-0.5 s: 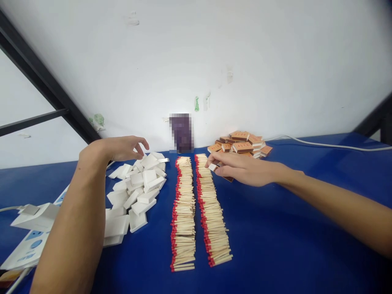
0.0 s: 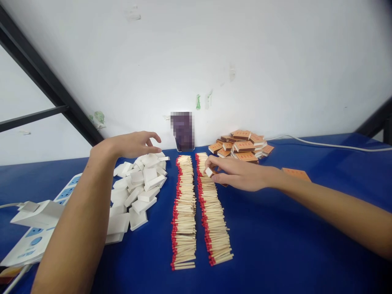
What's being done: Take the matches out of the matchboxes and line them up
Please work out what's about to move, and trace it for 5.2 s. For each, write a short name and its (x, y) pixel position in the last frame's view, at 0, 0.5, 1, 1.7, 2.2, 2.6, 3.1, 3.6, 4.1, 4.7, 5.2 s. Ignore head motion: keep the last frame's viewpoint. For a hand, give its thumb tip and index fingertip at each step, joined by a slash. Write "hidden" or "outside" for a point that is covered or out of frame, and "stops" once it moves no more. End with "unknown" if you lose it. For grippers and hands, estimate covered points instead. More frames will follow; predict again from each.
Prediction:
orange matchbox sleeve: (217, 174) (219, 168) (218, 154) (215, 151) (213, 152) (211, 159) (214, 161) (214, 162) (217, 161) (216, 151) (243, 126)
white matchbox tray: hidden hidden hidden (202, 154) (202, 153) (200, 160) stops
left hand: (163, 151)/(160, 144) (174, 152)/(173, 146) (216, 161)/(206, 161) (209, 143)/(207, 155) (206, 155)/(207, 153) (202, 164)/(202, 158) (203, 167)/(202, 161) (202, 167)/(202, 161) (200, 168)/(200, 162) stops
right hand: (210, 178)/(214, 177) (211, 169)/(211, 167) (210, 164)/(208, 154) (212, 155)/(206, 146) (209, 158)/(207, 149) (212, 164)/(212, 162) (213, 165)/(214, 166) (215, 166)/(215, 165) (218, 165)/(215, 164) (217, 157)/(212, 154) (242, 130)/(239, 125)

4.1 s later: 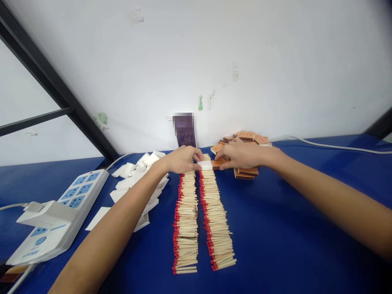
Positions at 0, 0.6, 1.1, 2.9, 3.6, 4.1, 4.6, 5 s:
orange matchbox sleeve: (219, 163) (219, 153) (247, 128) (244, 136) hidden hidden hidden hidden
orange matchbox sleeve: (304, 177) (304, 177) (304, 177) hidden (217, 158) (204, 144) (210, 152) (210, 155)
white matchbox tray: hidden hidden hidden hidden hidden (198, 149) (202, 154) (202, 158)
left hand: (202, 169)/(203, 163) (201, 169)/(203, 163) (201, 167)/(202, 161) (158, 138)/(156, 135) (204, 142)/(198, 154) (201, 140)/(204, 147) (204, 155)/(206, 154) (202, 160)/(202, 156)
right hand: (221, 167)/(217, 166) (219, 158)/(215, 156) (245, 131)/(243, 125) unknown

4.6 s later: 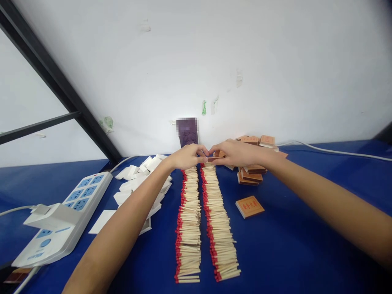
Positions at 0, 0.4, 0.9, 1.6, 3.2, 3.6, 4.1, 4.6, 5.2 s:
orange matchbox sleeve: (249, 207) (249, 207) (249, 207) (249, 207) (249, 207) (246, 198) (229, 175) (200, 161) (197, 166)
left hand: (208, 160)/(209, 159) (205, 165)/(205, 160) (204, 166)/(204, 160) (203, 166)/(204, 160) (162, 159)/(163, 148) (151, 164)/(152, 155) (162, 160)/(167, 156) (196, 151)/(196, 160) (189, 169)/(189, 166)
right hand: (211, 163)/(211, 159) (216, 165)/(217, 163) (221, 164)/(220, 164) (228, 163)/(223, 162) (254, 215)/(240, 203) (258, 204)/(256, 206) (234, 182)/(220, 173) (206, 164)/(195, 157) (193, 172)/(197, 167)

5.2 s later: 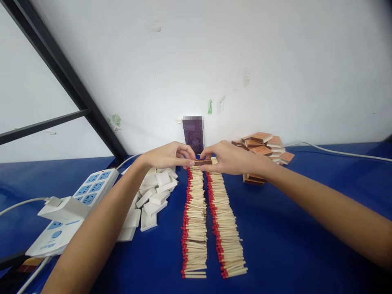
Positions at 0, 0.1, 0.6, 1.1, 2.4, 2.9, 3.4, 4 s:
orange matchbox sleeve: (203, 163) (202, 164) (201, 168) (202, 169) (206, 170) (206, 170) (207, 170) (210, 169)
left hand: (196, 166)/(196, 163) (196, 170)/(196, 164) (190, 177)/(196, 166) (188, 179)/(193, 167) (186, 179)/(190, 171) stops
right hand: (199, 169)/(203, 165) (201, 170)/(203, 167) (202, 175)/(199, 166) (204, 176)/(202, 168) (209, 176)/(206, 166) (210, 176)/(209, 169) stops

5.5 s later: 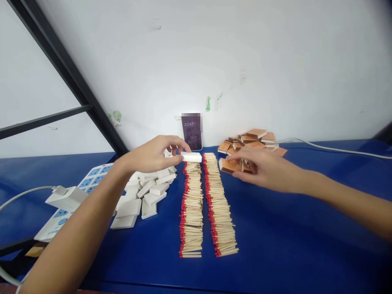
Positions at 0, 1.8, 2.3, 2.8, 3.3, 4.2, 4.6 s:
orange matchbox sleeve: (230, 167) (270, 204) (268, 203) (267, 202) (269, 205) (284, 199) (284, 199)
white matchbox tray: (192, 157) (270, 257) (270, 257) (270, 257) (270, 257) (267, 270) (266, 286)
left hand: (184, 159)/(190, 155) (187, 151)/(186, 148) unknown
right hand: (235, 173)/(229, 165) (256, 203)/(273, 214) (254, 203)/(270, 212) (253, 204)/(266, 211) (255, 207)/(266, 213) (263, 291)/(262, 266) (243, 227)/(252, 233)

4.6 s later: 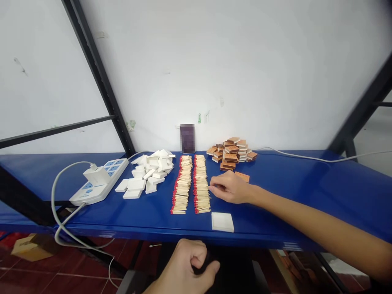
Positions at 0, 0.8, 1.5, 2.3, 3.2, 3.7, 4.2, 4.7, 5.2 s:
white matchbox tray: (222, 222) (208, 219) (197, 226) (195, 225) (196, 229) (197, 230) (197, 232) stops
left hand: (218, 264)/(191, 266) (199, 231)/(203, 235) (182, 235)/(185, 243) (188, 230)/(189, 229) (192, 236)/(199, 220) (194, 238)/(199, 221) (195, 241)/(198, 223) stops
right hand: (212, 189)/(218, 195) (213, 200)/(218, 204) (212, 215)/(212, 218) (211, 215)/(211, 218) (211, 215)/(211, 219) (213, 218)/(204, 222) (212, 215)/(213, 221) stops

